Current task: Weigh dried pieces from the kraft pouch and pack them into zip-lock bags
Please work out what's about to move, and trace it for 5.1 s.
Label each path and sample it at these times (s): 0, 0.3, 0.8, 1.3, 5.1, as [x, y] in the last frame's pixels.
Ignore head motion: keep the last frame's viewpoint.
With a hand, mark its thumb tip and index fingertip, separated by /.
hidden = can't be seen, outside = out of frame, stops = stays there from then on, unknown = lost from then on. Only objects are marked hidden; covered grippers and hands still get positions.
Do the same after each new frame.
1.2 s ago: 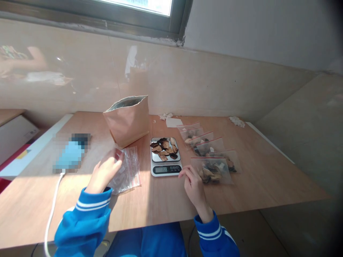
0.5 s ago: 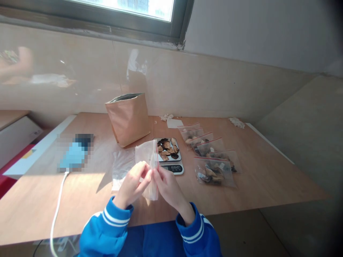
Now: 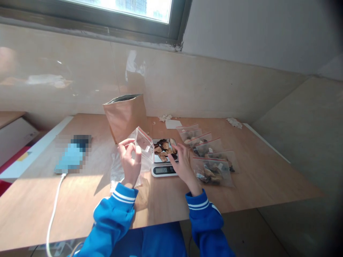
bunch of dried brown pieces: [165, 149] [165, 148] [166, 148] [167, 147] [141, 138]
right hand: [169, 154]/[172, 146] [165, 156]/[168, 148] [169, 155]/[172, 150] [177, 150]/[178, 152] [134, 134]/[140, 130]

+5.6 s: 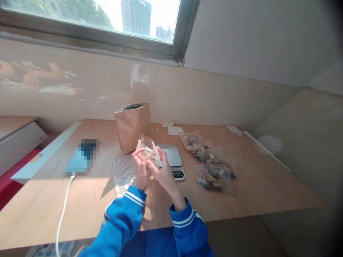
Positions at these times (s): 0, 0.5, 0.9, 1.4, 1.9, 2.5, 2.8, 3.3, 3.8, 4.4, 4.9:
clear zip-lock bag: [151, 154] [153, 169] [155, 178] [159, 177] [160, 179] [159, 183] stops
bunch of dried brown pieces: [151, 160] [152, 170] [151, 180] [158, 178] [156, 182] [156, 185] [157, 186] [157, 186] [157, 186] [159, 188] [157, 185]
left hand: [143, 156]/[145, 151] [146, 166]/[146, 160] [138, 167]/[140, 165] [142, 170]/[145, 168] [142, 172]/[143, 171] [142, 172]/[142, 172] [146, 173]/[145, 172] [148, 173]/[144, 172] [148, 173]/[144, 172] [149, 174]/[148, 173] [148, 174]/[147, 170]
right hand: [149, 161]/[156, 148] [169, 161]/[170, 165] [171, 168]/[169, 170] [175, 168]/[172, 169] [182, 171]/[175, 170] [183, 173]/[178, 176] [178, 174]/[175, 171] [177, 175]/[175, 173] [178, 174]/[176, 173] [172, 175]/[170, 171] [174, 175]/[172, 172]

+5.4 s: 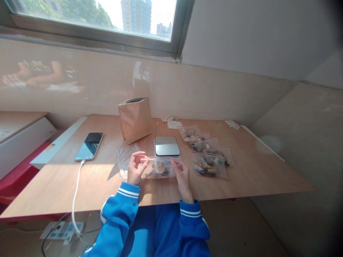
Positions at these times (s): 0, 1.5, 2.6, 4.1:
clear zip-lock bag: [159, 168] [160, 170] [160, 169] [157, 176]
bunch of dried brown pieces: [157, 169] [159, 171] [160, 170] [157, 178]
left hand: [149, 160]/[144, 154] [153, 162]/[151, 163] [156, 164]/[155, 163] [152, 163]/[150, 166]
right hand: [172, 160]/[170, 160] [169, 163]/[169, 164] [167, 163]/[166, 163] [158, 164]/[159, 164]

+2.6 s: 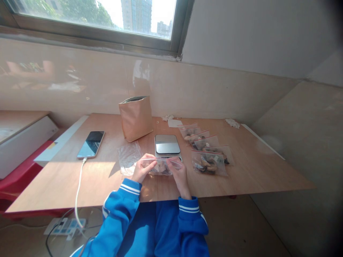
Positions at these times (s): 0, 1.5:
clear zip-lock bag: [161, 167] [158, 174]
bunch of dried brown pieces: [160, 168] [158, 175]
right hand: [167, 161]/[166, 161] [158, 162]/[159, 161]

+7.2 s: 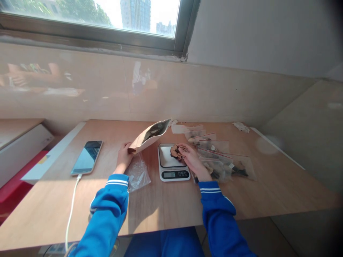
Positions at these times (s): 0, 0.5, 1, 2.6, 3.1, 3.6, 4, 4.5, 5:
kraft paper pouch: [148, 138] [150, 139] [149, 139] [150, 148] [155, 149] [144, 141] [147, 133] [145, 130] [144, 130]
handful of dried brown pieces: [177, 151] [176, 152] [173, 153] [171, 157] stops
handful of dried brown pieces: hidden hidden hidden hidden hidden hidden [162, 125] [173, 158] [171, 152]
left hand: [133, 152]/[135, 144] [132, 152]/[134, 144] [131, 153]/[134, 144] [133, 149]/[136, 142] [130, 147]/[132, 137] [129, 148]/[132, 140] [134, 149]/[132, 144] stops
right hand: [179, 147]/[180, 145] [174, 151]/[174, 145] [174, 155]/[175, 148] [152, 154]/[146, 155] unknown

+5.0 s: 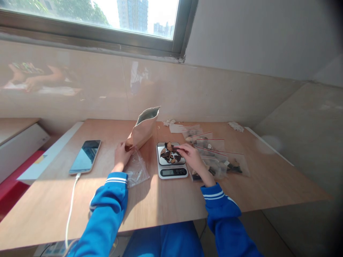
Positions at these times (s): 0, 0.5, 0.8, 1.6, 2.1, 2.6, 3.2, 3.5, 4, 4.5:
right hand: [178, 150]/[174, 148] [177, 145]/[174, 140] [175, 142]/[175, 143] [178, 146]/[179, 147] [160, 142]/[160, 143] [164, 138]/[162, 138] [178, 148]/[177, 147] [180, 154]/[176, 155] [185, 168]/[179, 163] [189, 173]/[182, 168]

